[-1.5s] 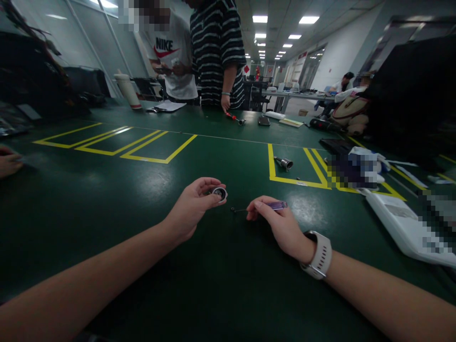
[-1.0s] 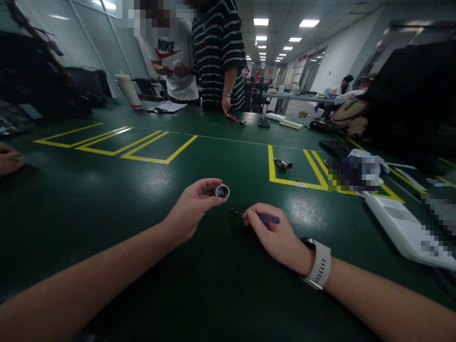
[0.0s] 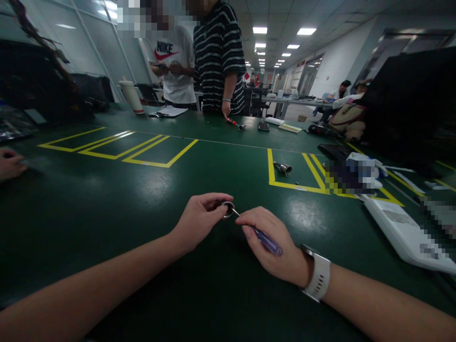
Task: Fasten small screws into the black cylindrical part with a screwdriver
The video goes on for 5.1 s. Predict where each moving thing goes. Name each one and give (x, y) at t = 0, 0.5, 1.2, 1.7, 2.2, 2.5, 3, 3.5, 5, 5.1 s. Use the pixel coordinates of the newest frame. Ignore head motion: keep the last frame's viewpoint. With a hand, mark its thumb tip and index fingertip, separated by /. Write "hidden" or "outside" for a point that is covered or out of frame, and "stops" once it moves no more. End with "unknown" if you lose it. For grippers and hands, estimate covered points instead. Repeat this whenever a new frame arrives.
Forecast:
black cylindrical part with silver rim: (227, 209) (225, 208) (218, 185) (221, 192) (230, 203) (232, 207) (227, 210) (226, 195) (228, 186) (227, 186)
purple-handled screwdriver: (256, 232) (259, 232) (260, 211) (257, 226) (260, 233) (258, 235) (255, 242) (262, 220) (253, 197) (252, 197)
left hand: (232, 208)/(236, 199) (230, 204)/(233, 196) (221, 189)/(221, 180) (223, 194)/(221, 183) (232, 206)/(233, 195) (234, 209)/(236, 199) (231, 207)/(234, 200) (230, 204)/(232, 188) (241, 189)/(231, 190) (242, 188)/(231, 190)
right hand: (246, 233)/(234, 225) (248, 231)/(236, 226) (250, 205)/(244, 214) (249, 223)/(247, 233) (249, 234)/(239, 228) (246, 236)/(237, 231) (244, 238)/(234, 234) (250, 217)/(242, 217) (252, 197)/(243, 195) (252, 197)/(243, 195)

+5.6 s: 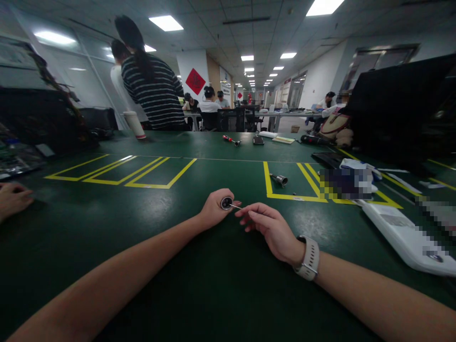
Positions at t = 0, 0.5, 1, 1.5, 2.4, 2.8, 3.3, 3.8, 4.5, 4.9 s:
right hand: (249, 214)/(242, 213) (247, 217)/(242, 217) (250, 212)/(245, 214) (253, 207)/(246, 213) (253, 208)/(246, 213) (255, 208)/(249, 215) (257, 210)/(253, 218) (251, 211)/(245, 219) stops

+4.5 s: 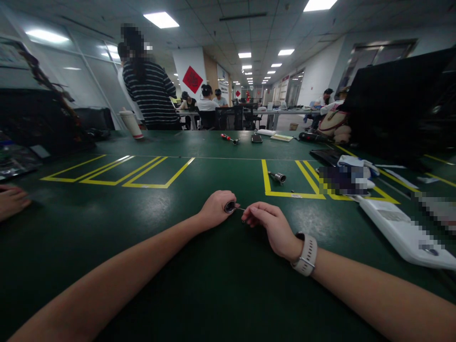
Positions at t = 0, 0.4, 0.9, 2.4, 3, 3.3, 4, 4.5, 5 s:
purple-handled screwdriver: (249, 211) (249, 211) (250, 209) (257, 211) (260, 212) (254, 212) (254, 212) (254, 210) (257, 213)
right hand: (250, 208)/(244, 215) (251, 208)/(245, 215) (253, 205)/(247, 211) (260, 204)/(257, 213) (264, 205)/(262, 214) (251, 209)/(247, 218) (253, 206)/(248, 216) (255, 204)/(251, 211) (260, 205)/(259, 216)

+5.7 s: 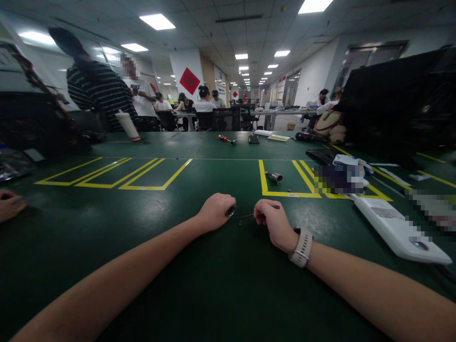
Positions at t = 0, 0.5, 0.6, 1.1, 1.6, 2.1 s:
right hand: (256, 207)/(256, 218) (252, 201)/(258, 217) (253, 199)/(259, 217) (252, 201)/(256, 220) (253, 202)/(254, 219) (253, 208)/(250, 205)

